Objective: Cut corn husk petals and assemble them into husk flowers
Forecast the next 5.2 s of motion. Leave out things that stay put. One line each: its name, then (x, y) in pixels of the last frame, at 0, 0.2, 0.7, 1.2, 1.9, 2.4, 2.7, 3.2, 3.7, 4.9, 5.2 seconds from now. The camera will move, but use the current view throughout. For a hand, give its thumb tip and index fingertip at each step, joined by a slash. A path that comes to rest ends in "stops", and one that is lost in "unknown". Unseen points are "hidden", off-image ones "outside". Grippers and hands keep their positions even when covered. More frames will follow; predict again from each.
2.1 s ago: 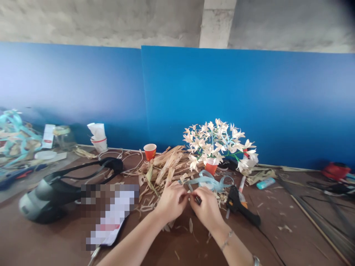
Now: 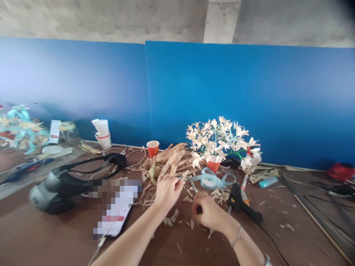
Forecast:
small husk petal: (192, 222) (191, 199) (191, 191) (192, 193) (192, 190) (189, 198) hidden hidden hidden hidden hidden
wide corn husk piece: (168, 222) (168, 222) (168, 222) (168, 222) (168, 222) (168, 222) (168, 222) (168, 222) (168, 225) (189, 190) (190, 190)
left hand: (181, 179)/(178, 190) (188, 186)/(187, 193) (189, 194)/(191, 197) (188, 193)/(188, 197) (189, 193)/(188, 197) (176, 178)/(176, 183) (178, 179)/(179, 182) (174, 176)/(178, 173) (174, 178)/(179, 176) (187, 191)/(188, 193) (188, 190)/(188, 193)
right hand: (197, 213)/(193, 217) (195, 199)/(195, 203) (196, 193)/(194, 195) (199, 192)/(198, 197) (197, 192)/(195, 195) (195, 193)/(191, 196) (184, 209)/(178, 210) (176, 219)/(173, 216) (173, 226)/(171, 225) (194, 192)/(192, 194) (194, 191)/(193, 195)

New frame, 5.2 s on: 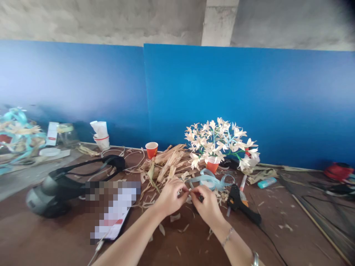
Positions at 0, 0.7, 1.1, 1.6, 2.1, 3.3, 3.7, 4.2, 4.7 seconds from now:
black-handled scissors: (197, 197) (197, 197) (197, 197) (197, 197) (197, 197) (200, 196) (193, 198) (190, 196) (190, 196)
wide corn husk piece: (189, 191) (186, 189) (190, 191) (190, 192) (191, 188) (178, 176) (180, 180) stops
left hand: (187, 191)/(187, 194) (183, 189)/(184, 193) (188, 193)/(189, 195) (183, 191)/(184, 195) (188, 189)/(190, 191) (180, 177)/(179, 175) (178, 177)/(176, 173) (182, 182)/(179, 175) (182, 182)/(179, 176)
right hand: (193, 193)/(192, 196) (200, 190)/(198, 189) (194, 192)/(192, 195) (196, 192)/(195, 196) (193, 190)/(192, 193) (204, 199)/(204, 190) (186, 199)/(189, 193) (183, 200)/(185, 196) (183, 200)/(186, 196)

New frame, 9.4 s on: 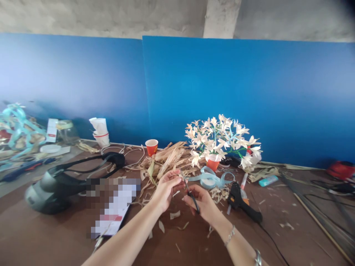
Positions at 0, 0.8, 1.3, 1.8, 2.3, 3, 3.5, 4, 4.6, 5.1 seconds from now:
black-handled scissors: (191, 195) (202, 193) (201, 197) (196, 198) stops
wide corn husk piece: (182, 177) (185, 187) (181, 183) hidden hidden hidden hidden hidden hidden hidden
small husk petal: (161, 226) (161, 226) (161, 226) (161, 226) (186, 192) (190, 190) (189, 182) (190, 187) (189, 193) (189, 195)
left hand: (182, 178)/(179, 172) (184, 191)/(187, 189) (180, 185)/(184, 187) unknown
right hand: (184, 197)/(186, 194) (202, 195)/(203, 191) (201, 201)/(204, 190) (162, 237)/(166, 229) (187, 192)/(186, 198) (193, 191)/(193, 197) (198, 185)/(196, 184) (194, 189)/(192, 192) (197, 188)/(196, 193) (196, 191)/(192, 194)

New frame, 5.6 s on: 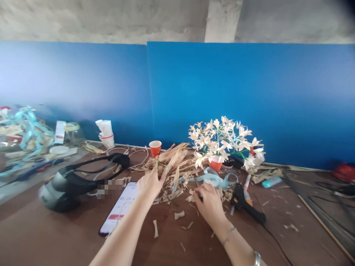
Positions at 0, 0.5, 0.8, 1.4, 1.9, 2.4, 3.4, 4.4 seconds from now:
long pale green corn husk: (155, 170) (152, 154) (177, 164) (183, 174) (182, 174) (183, 176) (185, 177) (152, 162)
left hand: (162, 175)/(158, 173) (160, 164)/(160, 160) (180, 178)/(182, 174) (184, 177)/(179, 184) (184, 177)/(178, 182) (184, 177)/(179, 183) (180, 183)/(180, 188) (154, 163)/(153, 166)
right hand: (197, 192)/(195, 195) (198, 191)/(194, 192) (190, 178)/(187, 177) (187, 180)/(184, 185) (183, 175)/(186, 183) (188, 180)/(186, 188) (188, 182)/(186, 185) (233, 155)/(229, 157)

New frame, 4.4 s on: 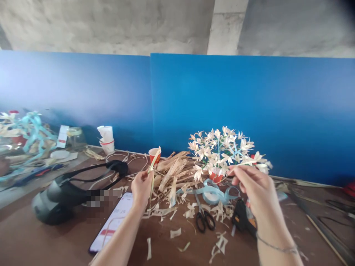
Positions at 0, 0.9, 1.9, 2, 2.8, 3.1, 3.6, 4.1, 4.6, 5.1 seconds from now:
long pale green corn husk: (151, 171) (154, 180) stops
thin corn husk strip: (225, 176) (175, 183) (186, 191) (186, 191) (186, 190) (188, 193) (186, 193) (184, 188) (184, 190) (187, 191)
left hand: (153, 172)/(151, 175) (177, 184)/(175, 188) (185, 199)/(186, 196) (185, 199)/(186, 196) (185, 194)/(184, 194) (187, 198)/(184, 195) (188, 201)/(188, 203) (181, 187)/(183, 196) (170, 178)/(172, 185) (167, 177)/(168, 184)
right hand: (235, 170)/(231, 171) (194, 203)/(193, 205) (187, 189)/(186, 192) (187, 189)/(185, 192) (192, 194)/(187, 196) (193, 195)/(189, 198) (190, 197)/(190, 206) (194, 197)/(192, 204) (195, 195)/(196, 202) (201, 192)/(203, 199)

